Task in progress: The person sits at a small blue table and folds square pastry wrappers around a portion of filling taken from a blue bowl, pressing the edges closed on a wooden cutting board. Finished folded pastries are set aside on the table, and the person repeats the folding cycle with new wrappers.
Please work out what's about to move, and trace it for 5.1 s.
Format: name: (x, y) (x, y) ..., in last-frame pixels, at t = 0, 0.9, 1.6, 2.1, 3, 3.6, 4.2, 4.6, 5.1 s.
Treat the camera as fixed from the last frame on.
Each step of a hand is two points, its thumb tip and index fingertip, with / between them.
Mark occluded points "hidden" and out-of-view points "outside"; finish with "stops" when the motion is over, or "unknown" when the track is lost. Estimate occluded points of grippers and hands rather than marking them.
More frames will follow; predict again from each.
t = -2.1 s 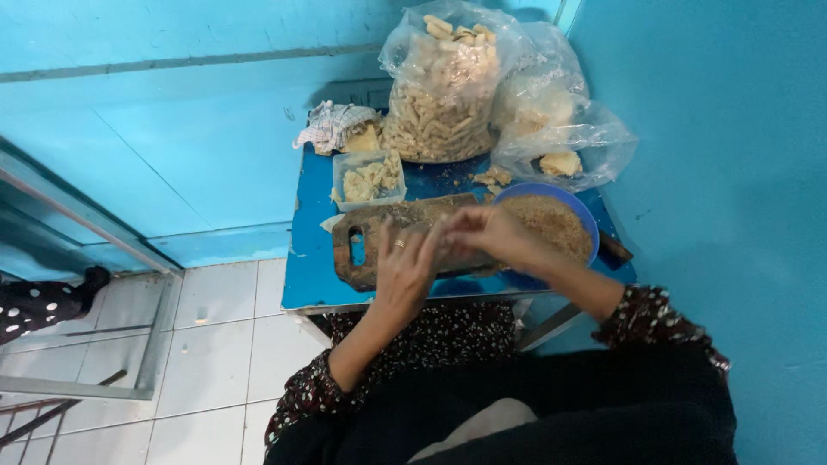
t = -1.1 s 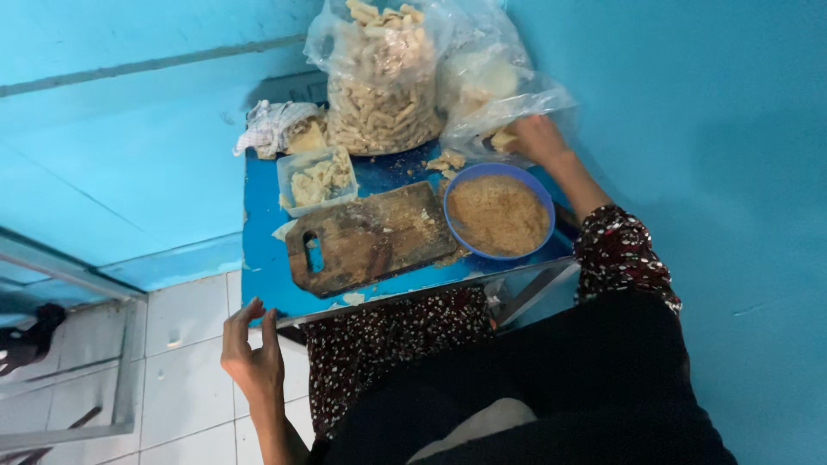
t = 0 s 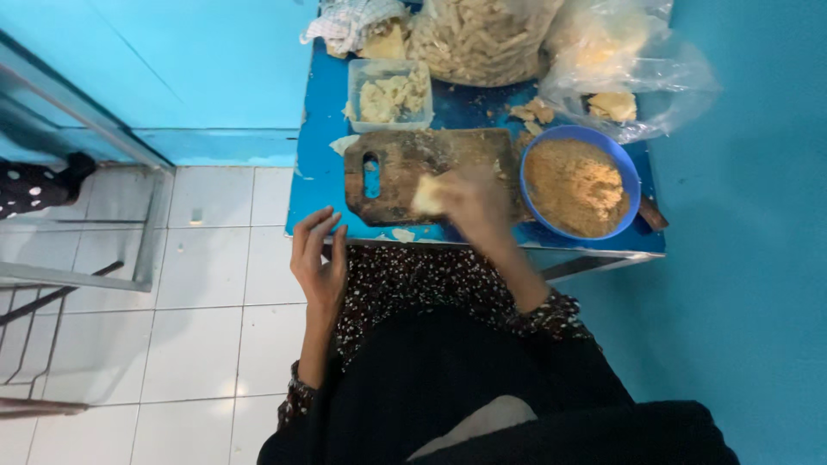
stack of pastry wrappers: (429, 195) (411, 186) (413, 189) (411, 198) (402, 205) (349, 201) (384, 201) (410, 202) (412, 207)
single pale pastry wrapper: hidden hidden hidden hidden hidden (442, 156) (414, 177) stops
left hand: (341, 230)/(337, 218) (404, 195)/(404, 174) (406, 205)/(412, 199) (402, 208)/(406, 207) (399, 214)/(401, 212) (339, 204)/(331, 198) (376, 206)/(366, 192) (401, 214)/(396, 202) (410, 221)/(398, 201)
right hand: (440, 193)/(441, 182) (426, 190)/(414, 174) (423, 213)/(429, 197) (429, 206)/(430, 196) (417, 209)/(416, 199) (447, 168)/(447, 161) (401, 227)/(404, 201) (420, 219)/(426, 206) (428, 216)/(426, 209)

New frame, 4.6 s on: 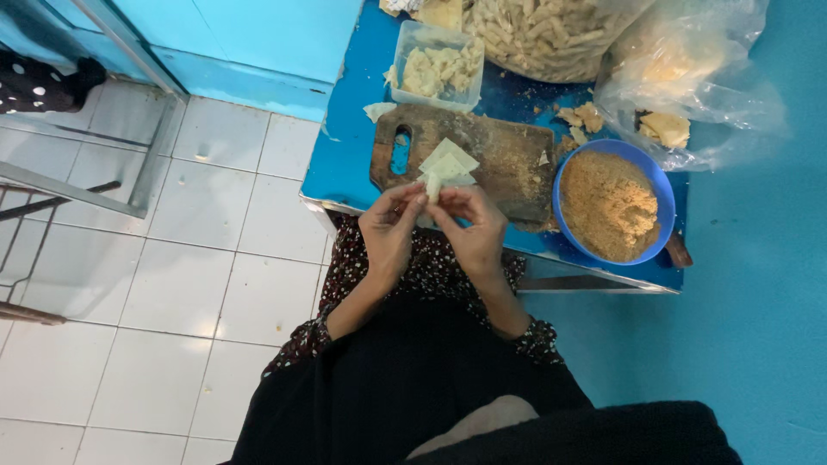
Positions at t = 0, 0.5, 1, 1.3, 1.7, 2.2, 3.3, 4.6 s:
stack of pastry wrappers: (433, 187) (433, 193) (354, 167) (358, 173) (345, 173) stops
left hand: (421, 198)/(418, 184) (429, 207)/(420, 184) (346, 161)/(325, 138) (345, 166)/(339, 146) (446, 199)/(442, 188) (447, 193)/(444, 185) (445, 191)/(440, 184) (435, 192)/(432, 184)
right hand: (439, 207)/(447, 195) (447, 205)/(446, 197) (471, 177)/(471, 174) (436, 198)/(436, 188) (463, 172)/(459, 157) (439, 112)/(441, 96) (437, 112)/(456, 96) (567, 144)/(553, 113)

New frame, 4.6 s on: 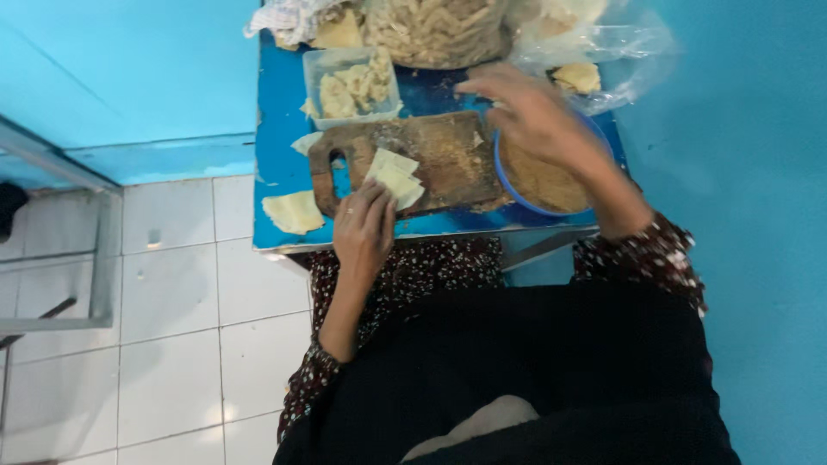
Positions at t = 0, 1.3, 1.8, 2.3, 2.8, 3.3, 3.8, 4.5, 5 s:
single pale pastry wrapper: (397, 186) (388, 187) (397, 190) (400, 189) (396, 190) (396, 194) (391, 185) (391, 179) (387, 164)
left hand: (391, 201)/(386, 194) (374, 203)/(365, 204) (380, 202)/(372, 201) (390, 199)/(382, 190) (391, 204)/(383, 197) (389, 212)/(386, 203) (387, 187)/(375, 184) (383, 186)/(377, 184) (382, 179)/(373, 168)
right hand: (497, 117)/(475, 92) (397, 196)/(397, 180) (422, 197)/(430, 187) (423, 195)/(435, 186) (410, 194)/(417, 185) (413, 218)/(407, 196) (400, 188)/(409, 176) (398, 185)/(404, 174) (397, 176)/(402, 167)

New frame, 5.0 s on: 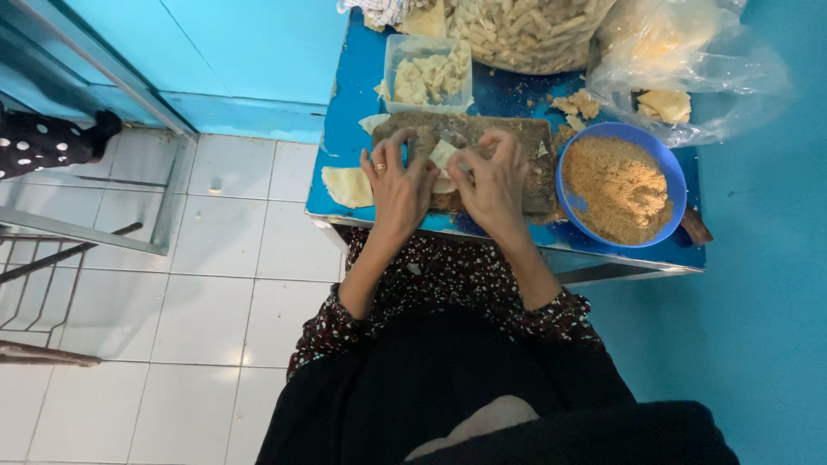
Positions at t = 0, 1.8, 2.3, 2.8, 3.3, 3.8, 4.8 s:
left hand: (434, 172)/(428, 159) (428, 265)/(429, 252) (427, 267)/(424, 265) (439, 261)/(439, 258) (420, 168)/(421, 154) (411, 163)/(407, 160) (410, 170)/(405, 174)
right hand: (449, 172)/(456, 164) outside (525, 234)/(521, 221) (529, 220)/(522, 208) (496, 180)/(493, 167) (507, 120)/(493, 107) (602, 197)/(603, 177)

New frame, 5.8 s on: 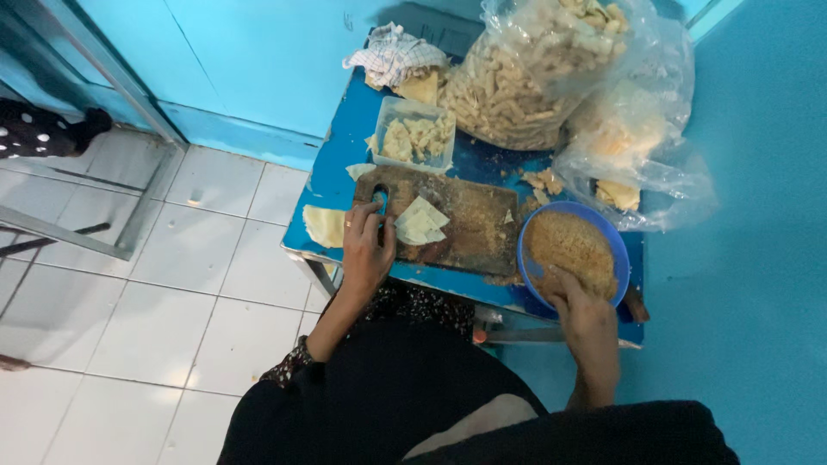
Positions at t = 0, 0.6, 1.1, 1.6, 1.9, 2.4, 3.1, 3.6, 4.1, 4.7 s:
left hand: (389, 220)/(384, 220) (390, 222)/(384, 223) (399, 234)/(392, 229) (402, 236)/(393, 232) (402, 236)/(395, 231) (405, 233)/(405, 223) (412, 231)/(409, 224) (404, 229)/(405, 221) (410, 226)/(410, 213) (412, 220)/(413, 206)
right hand: (552, 295)/(555, 263) (546, 289)/(553, 272) (468, 235)/(483, 215) (420, 231)/(421, 220) (441, 238)/(451, 229) (436, 237)/(441, 226) (431, 235)/(432, 229) (421, 247)/(429, 231) (422, 226)/(429, 222) (424, 217)/(432, 213)

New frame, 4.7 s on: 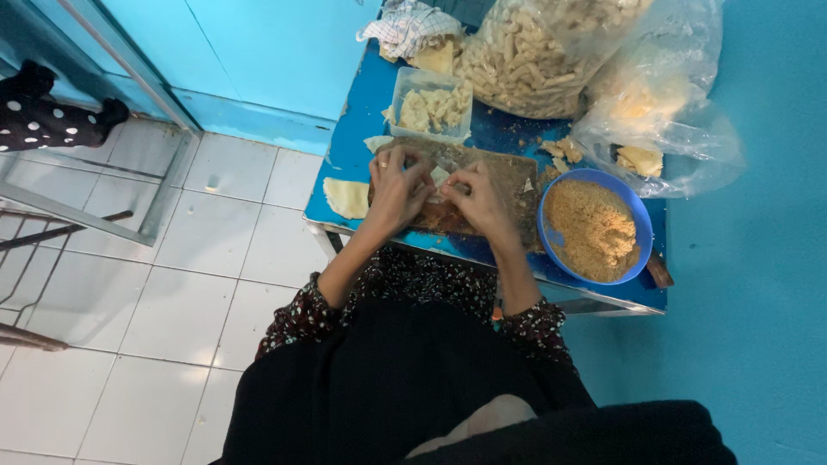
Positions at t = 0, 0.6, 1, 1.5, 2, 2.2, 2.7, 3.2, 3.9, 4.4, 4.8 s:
single pale pastry wrapper: (437, 190) (436, 187) (437, 174) (478, 129) hidden hidden hidden hidden hidden hidden hidden
left hand: (430, 193)/(431, 178) (430, 195)/(431, 176) (427, 187)/(422, 157) (429, 194)/(420, 173) (424, 184)/(417, 175) (412, 192)/(405, 179) (416, 208)/(408, 201) (420, 197)/(417, 192) (430, 188)/(433, 176) (436, 188)/(431, 180) (424, 199)/(425, 187)
right hand: (442, 190)/(450, 186) (443, 194)/(451, 188) (445, 165)/(453, 162) (474, 135)/(481, 128) (684, 8)/(694, 10) (582, 193)/(581, 160) (576, 266)/(559, 236) (483, 194)/(496, 173) (458, 190)/(466, 188) (453, 181)/(461, 173) (449, 191)/(451, 174)

